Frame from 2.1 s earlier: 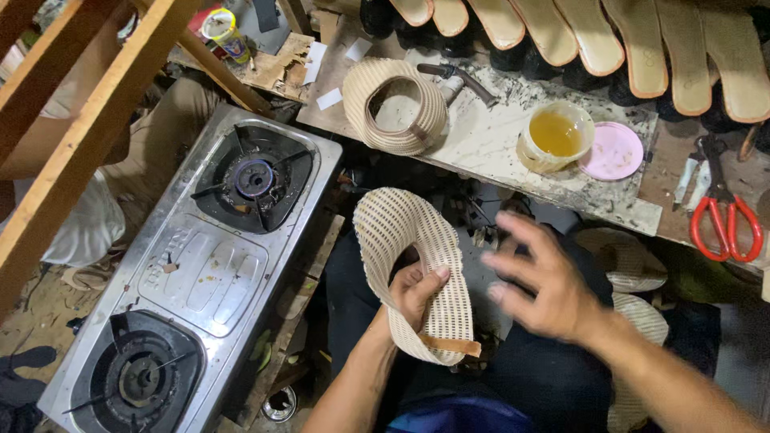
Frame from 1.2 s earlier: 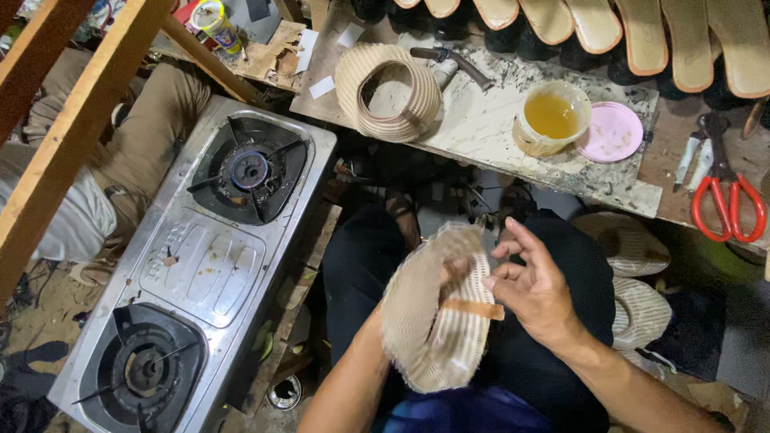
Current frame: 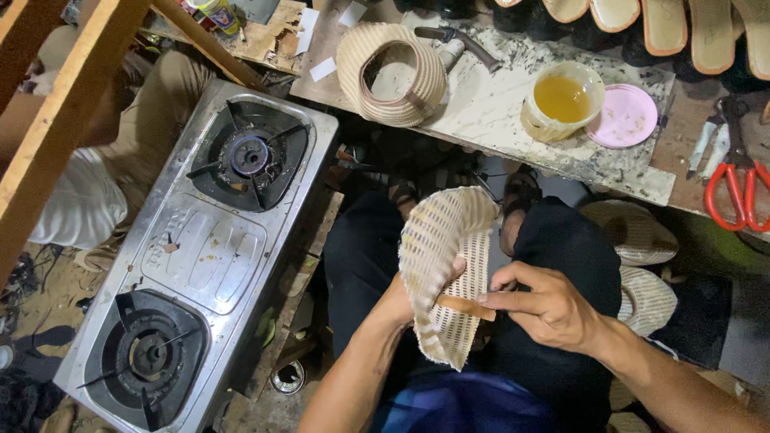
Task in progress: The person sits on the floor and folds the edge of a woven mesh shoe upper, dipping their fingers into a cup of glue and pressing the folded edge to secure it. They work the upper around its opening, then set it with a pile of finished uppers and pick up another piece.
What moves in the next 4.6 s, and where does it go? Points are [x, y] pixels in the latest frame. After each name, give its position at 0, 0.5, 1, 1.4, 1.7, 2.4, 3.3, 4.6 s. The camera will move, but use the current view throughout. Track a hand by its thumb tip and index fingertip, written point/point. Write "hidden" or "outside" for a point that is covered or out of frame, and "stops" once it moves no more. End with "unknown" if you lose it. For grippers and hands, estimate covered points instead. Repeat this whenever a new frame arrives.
beige woven mesh shoe upper with tan heel strip: [448, 272] [426, 277] [426, 282] [760, 284] outside [648, 302] stops
beige woven mesh shoe upper with tan heel strip: [391, 75] [391, 75] [391, 75] [391, 75] [391, 75] [391, 75] [391, 75] [384, 276]
left hand: [464, 265]/[461, 247] [451, 262]/[465, 262] [465, 264]/[485, 252] [448, 283]/[456, 274] [441, 291]/[443, 284] [432, 296]/[433, 289] [412, 235]/[405, 256] [408, 207]/[407, 202]
right hand: [506, 309]/[481, 299] [507, 300]/[484, 287] [483, 318]/[527, 255] [728, 301]/outside [765, 371]/outside [668, 287]/[682, 312] [596, 329]/[607, 295] [615, 263]/[628, 238]

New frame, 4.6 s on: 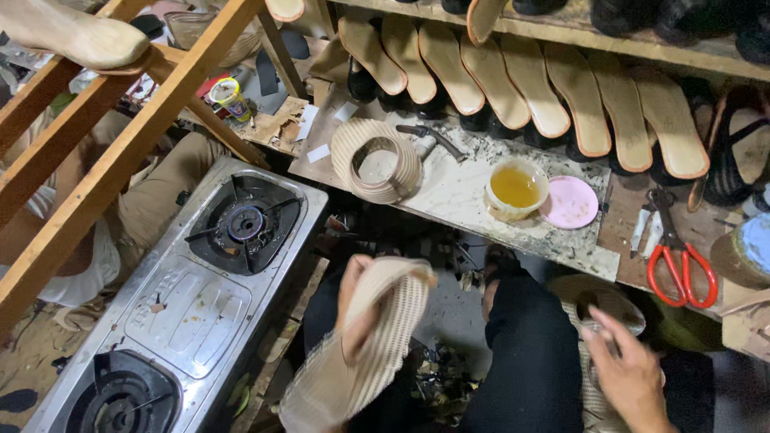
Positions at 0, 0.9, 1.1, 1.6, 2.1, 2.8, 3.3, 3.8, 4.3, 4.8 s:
beige woven mesh shoe upper with tan heel strip: [361, 343] [359, 314] [383, 318] [407, 345] [374, 341] [378, 260] [441, 209] [429, 211] [430, 215] [438, 215]
left hand: [388, 275]/[387, 270] [394, 318]/[403, 313] [410, 312]/[420, 305] [427, 311]/[427, 278] [398, 311]/[410, 304] [434, 236]/[457, 221] [475, 203]/[486, 191] [460, 214]/[484, 208] [461, 216]/[483, 210] [471, 209]/[492, 201]
right hand: [587, 335]/[597, 312] [517, 218]/[537, 213] [523, 264]/[518, 256] [483, 344]/[456, 320] [501, 293]/[494, 274] [503, 231]/[546, 191] [498, 242]/[528, 197] [500, 244]/[523, 202] [499, 246]/[518, 201] [500, 245]/[509, 206]

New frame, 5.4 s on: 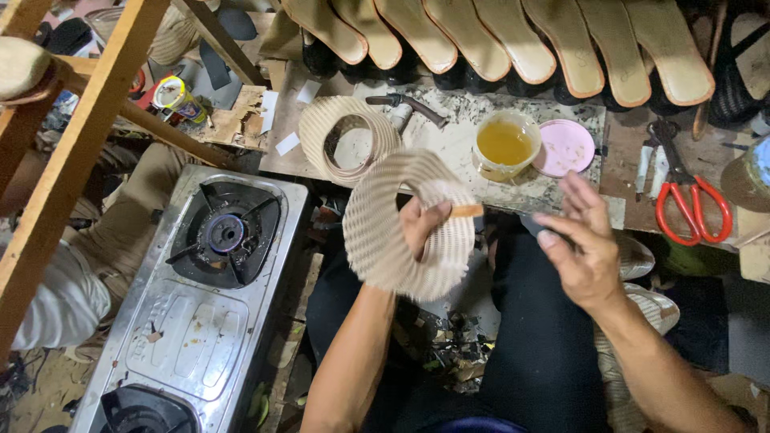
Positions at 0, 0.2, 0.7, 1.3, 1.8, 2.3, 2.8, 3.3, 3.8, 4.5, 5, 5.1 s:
beige woven mesh shoe upper with tan heel strip: [409, 225] [463, 269] [444, 321] [380, 362] [421, 350] [434, 347] [435, 329] [414, 348] [437, 347] [433, 345] [420, 330] [415, 342]
left hand: [448, 204]/[455, 190] [450, 236]/[456, 219] [444, 264]/[452, 243] [395, 290]/[413, 289] [430, 279]/[441, 266] [435, 281]/[443, 267] [412, 269]/[410, 247] [391, 271]/[401, 263] [420, 274]/[429, 264] [412, 268]/[426, 257] [419, 278]/[437, 272] [424, 283]/[438, 282]
right hand: [541, 238]/[534, 218] [510, 274]/[499, 251] [506, 280]/[480, 278] [479, 177]/[497, 142] [477, 312]/[457, 291] [489, 303]/[457, 299] [487, 271]/[474, 252] [492, 170]/[507, 147] [486, 298]/[449, 282] [488, 296]/[459, 288] [465, 298]/[451, 260] [463, 258]/[457, 229]

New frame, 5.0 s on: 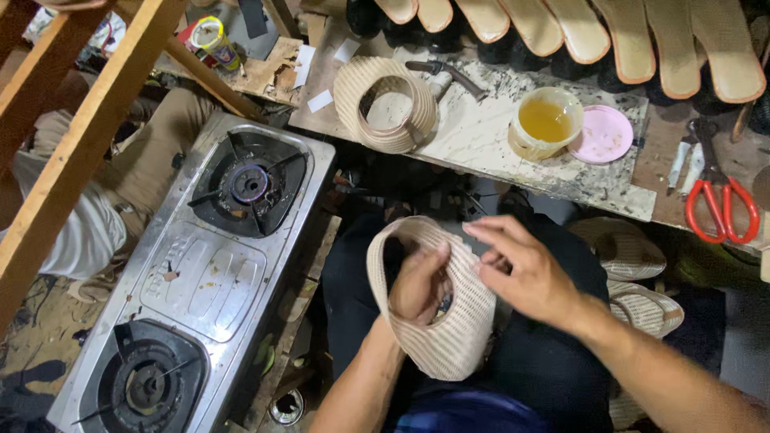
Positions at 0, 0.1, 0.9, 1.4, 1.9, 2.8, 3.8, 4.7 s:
beige woven mesh shoe upper with tan heel strip: [433, 298] [426, 310] [424, 305] [426, 308] [418, 312] [423, 312] [410, 320] [424, 332]
left hand: [438, 248]/[456, 245] [442, 255]/[455, 256] [446, 261]/[461, 261] [443, 260]/[455, 257] [449, 273]/[462, 279] [453, 275]/[468, 280] [432, 283]/[448, 290] [456, 297]/[472, 301]
right hand: [481, 272]/[472, 235] [485, 233]/[483, 204] [484, 297]/[468, 270] [496, 293]/[478, 277] [492, 258]/[488, 223] [499, 276]/[478, 258] [519, 156]/[540, 130] [502, 283]/[475, 272]

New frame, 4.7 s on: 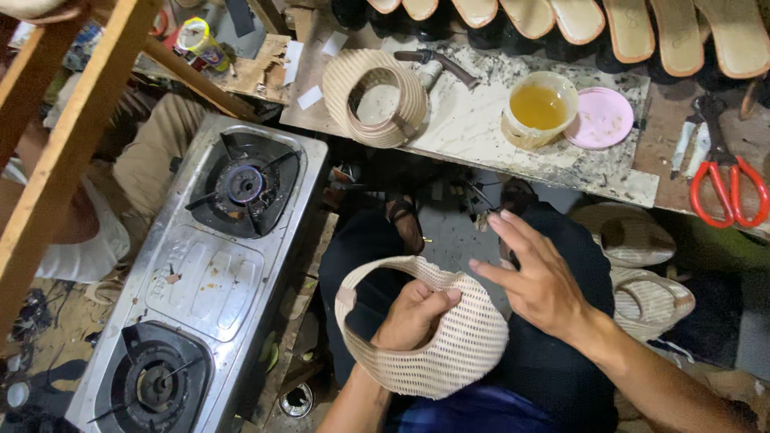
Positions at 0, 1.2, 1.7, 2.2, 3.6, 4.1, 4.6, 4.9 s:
beige woven mesh shoe upper with tan heel strip: [422, 327] [408, 338] [418, 343] [419, 347] [417, 319] [418, 325] [426, 330] [421, 324]
left hand: [454, 291]/[470, 295] [428, 286]/[445, 282] [456, 300]/[474, 287] [460, 305]/[478, 297] [427, 260]/[448, 264] [432, 272]/[444, 255] [441, 284]/[460, 269] [435, 276]/[448, 256]
right hand: [501, 275]/[472, 266] [522, 136]/[544, 119] [501, 286]/[472, 275] [494, 279]/[464, 276] [511, 137]/[530, 102] [502, 245]/[494, 225] [492, 255]/[471, 236] [502, 252]/[477, 230]

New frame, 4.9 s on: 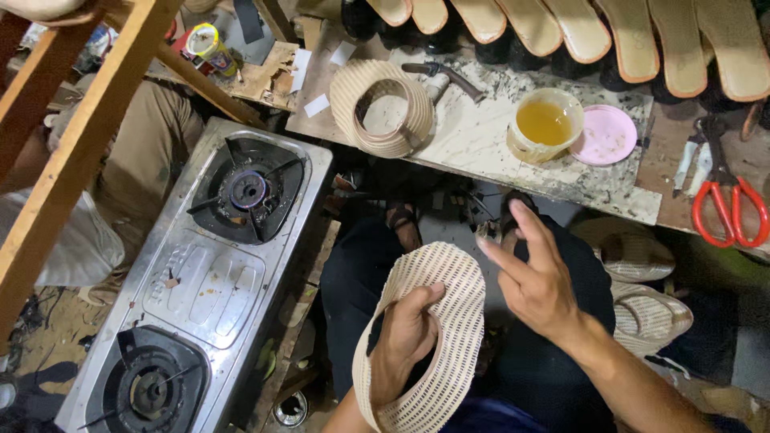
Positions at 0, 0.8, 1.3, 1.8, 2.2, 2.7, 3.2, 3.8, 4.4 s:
beige woven mesh shoe upper with tan heel strip: [421, 336] [436, 333] [430, 323] [442, 324] [438, 325] [440, 315] stops
left hand: [436, 287]/[450, 267] [443, 283]/[457, 289] [430, 276]/[439, 273] [443, 279]/[456, 265] [441, 284]/[453, 270] [440, 272]/[452, 260] [451, 277]/[463, 283] [445, 276]/[458, 274] [446, 273]/[461, 274]
right hand: [504, 265]/[480, 242] [472, 289]/[469, 238] [520, 154]/[535, 122] [492, 273]/[469, 250] [503, 260]/[478, 237] [506, 273]/[479, 250] [507, 211]/[515, 182] [486, 276]/[467, 255] [500, 281]/[470, 262]

